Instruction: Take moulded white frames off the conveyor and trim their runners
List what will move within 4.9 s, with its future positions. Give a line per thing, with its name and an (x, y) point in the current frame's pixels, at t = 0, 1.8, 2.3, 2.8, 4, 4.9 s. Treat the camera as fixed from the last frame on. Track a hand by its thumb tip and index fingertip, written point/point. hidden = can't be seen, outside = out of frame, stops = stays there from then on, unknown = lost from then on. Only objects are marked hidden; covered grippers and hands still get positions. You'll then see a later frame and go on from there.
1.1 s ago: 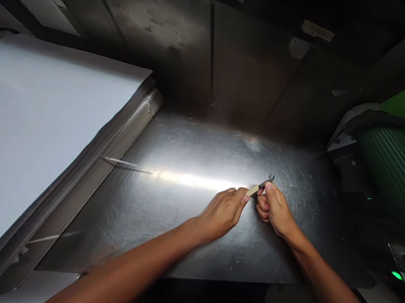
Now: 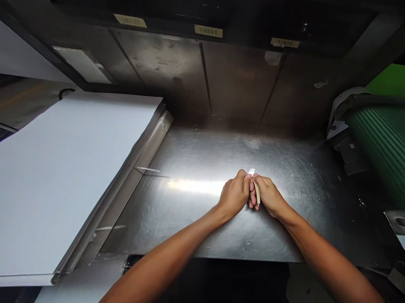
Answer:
side cutters with cream handles: (254, 182) (261, 177) (262, 179) (261, 180) (257, 178) (239, 165)
left hand: (249, 175)/(250, 185) (258, 182)/(250, 181) (250, 182)/(250, 182) (249, 187)/(252, 182) (245, 180)/(248, 179) (246, 167)/(242, 177)
right hand: (251, 174)/(250, 188) (260, 168)/(255, 185) (268, 175)/(255, 184) (261, 181)/(253, 182) (258, 182)/(249, 186) (257, 183)/(249, 196)

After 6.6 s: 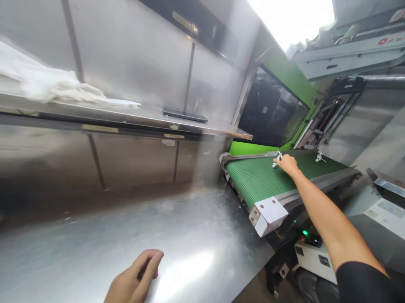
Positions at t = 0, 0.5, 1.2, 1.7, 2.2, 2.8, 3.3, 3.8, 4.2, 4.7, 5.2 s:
white moulded plastic frame: hidden (290, 157) (177, 225) (182, 218) (179, 218) (175, 219) (155, 225) (171, 221) (175, 223) stops
white moulded plastic frame: hidden (281, 153) (108, 231) (133, 234) (129, 237) (124, 254) (109, 257) (122, 257) (114, 258) (109, 256) (105, 256)
white S-shaped plastic runner: hidden hidden (147, 226) (163, 224) (158, 225) (156, 232) (139, 236) (154, 234) (151, 236) (149, 237) (147, 237)

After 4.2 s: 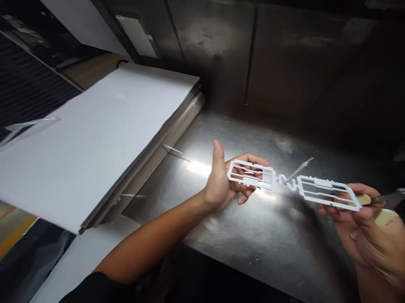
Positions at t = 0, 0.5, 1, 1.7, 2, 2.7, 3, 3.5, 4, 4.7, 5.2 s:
side cutters with cream handles: (381, 205) (390, 204) (395, 206) (346, 207) (341, 204) (380, 204) (388, 208) (390, 210) (384, 208) (363, 198) (362, 196)
white moulded plastic frame: (329, 193) (330, 195) (324, 192) (285, 185) (242, 240) (248, 167) (256, 169) (253, 168) (252, 168) (252, 172) (254, 174)
white moulded plastic frame: (251, 175) (251, 173) (248, 169) (247, 144) (271, 179) (322, 189) (327, 191) (325, 193) (325, 193) (317, 186) (318, 186)
white S-shaped plastic runner: (287, 182) (286, 182) (282, 179) (265, 162) (256, 208) (284, 176) stops
left hand: (213, 132)/(266, 167) (224, 130)/(265, 167) (224, 139)/(260, 161) (252, 145)/(242, 146) (274, 175)/(266, 171) (243, 128)/(264, 156) (246, 132)/(268, 165) (239, 129)/(264, 164) (238, 128)/(263, 164) (220, 132)/(275, 163) (230, 133)/(277, 166)
right hand: (350, 203)/(346, 187) (361, 211)/(350, 191) (349, 206)/(354, 189) (306, 201)/(311, 196) (310, 199)/(304, 193) (340, 204)/(335, 182) (347, 205)/(346, 181) (348, 211)/(347, 185) (356, 205)/(347, 184) (333, 190)/(329, 177) (334, 186)/(323, 176)

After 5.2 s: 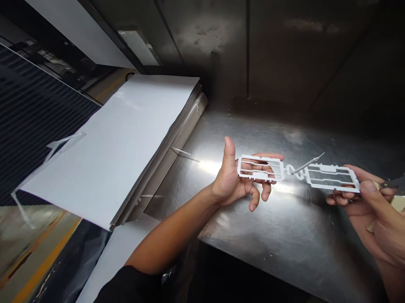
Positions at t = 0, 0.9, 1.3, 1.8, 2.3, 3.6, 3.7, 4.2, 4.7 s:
side cutters with cream handles: (391, 187) outside (404, 196) (314, 198) (316, 196) (275, 215) (274, 213) (319, 204) (356, 196)
white moulded plastic frame: (261, 169) (271, 168) (274, 167) (284, 180) (285, 184) (255, 219) (252, 218) (254, 221) (254, 221)
white moulded plastic frame: (333, 178) (365, 180) (351, 148) (379, 174) (376, 180) (304, 188) (297, 181) (278, 156) (288, 181)
white S-shaped plastic runner: (296, 173) (307, 174) (306, 159) (324, 176) (325, 181) hidden hidden (284, 190) (320, 194)
left hand: (231, 129)/(285, 159) (264, 150)/(278, 168) (282, 168)/(277, 157) (290, 183)/(287, 172) (292, 187)/(290, 175) (291, 188)/(284, 191) (291, 187)/(280, 194) (291, 170)/(271, 180) (294, 187)/(285, 180)
right hand: (354, 177)/(341, 166) (397, 180)/(378, 181) outside/(362, 184) (315, 202)/(302, 205) (315, 202)/(307, 211) (271, 224)/(280, 225) (271, 223)/(281, 225) (291, 200)/(293, 191) (321, 192)/(317, 186)

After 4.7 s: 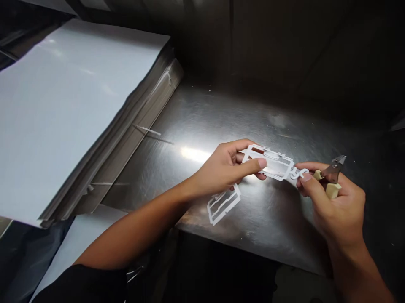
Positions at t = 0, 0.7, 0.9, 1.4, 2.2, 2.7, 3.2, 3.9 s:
side cutters with cream handles: (331, 176) (295, 173) (295, 173) (296, 173) (296, 175) (298, 173) (295, 174) (279, 179)
white moulded plastic frame: (224, 204) (224, 204) (224, 204) (224, 204) (224, 204) (224, 204) (200, 192) (200, 188)
white moulded plastic frame: (269, 162) (267, 153) (268, 156) (270, 158) (270, 159) (270, 158) (244, 137) (238, 138)
white S-shaped plastic runner: (299, 174) (307, 151) (309, 154) (310, 157) (308, 160) (311, 159) (302, 161) (279, 165)
left hand: (274, 167)/(266, 161) (271, 155)/(259, 155) (271, 157)/(263, 158) (276, 159)/(263, 160) (275, 161)/(265, 162) (274, 159)/(263, 161) (251, 148)/(274, 148) (249, 151)/(272, 152)
right hand: (300, 173)/(297, 167) (296, 177)/(295, 153) (295, 177)/(295, 152) (297, 175)/(297, 150) (294, 177)/(309, 148) (298, 176)/(308, 150) (294, 178)/(303, 154) (273, 185)/(282, 160)

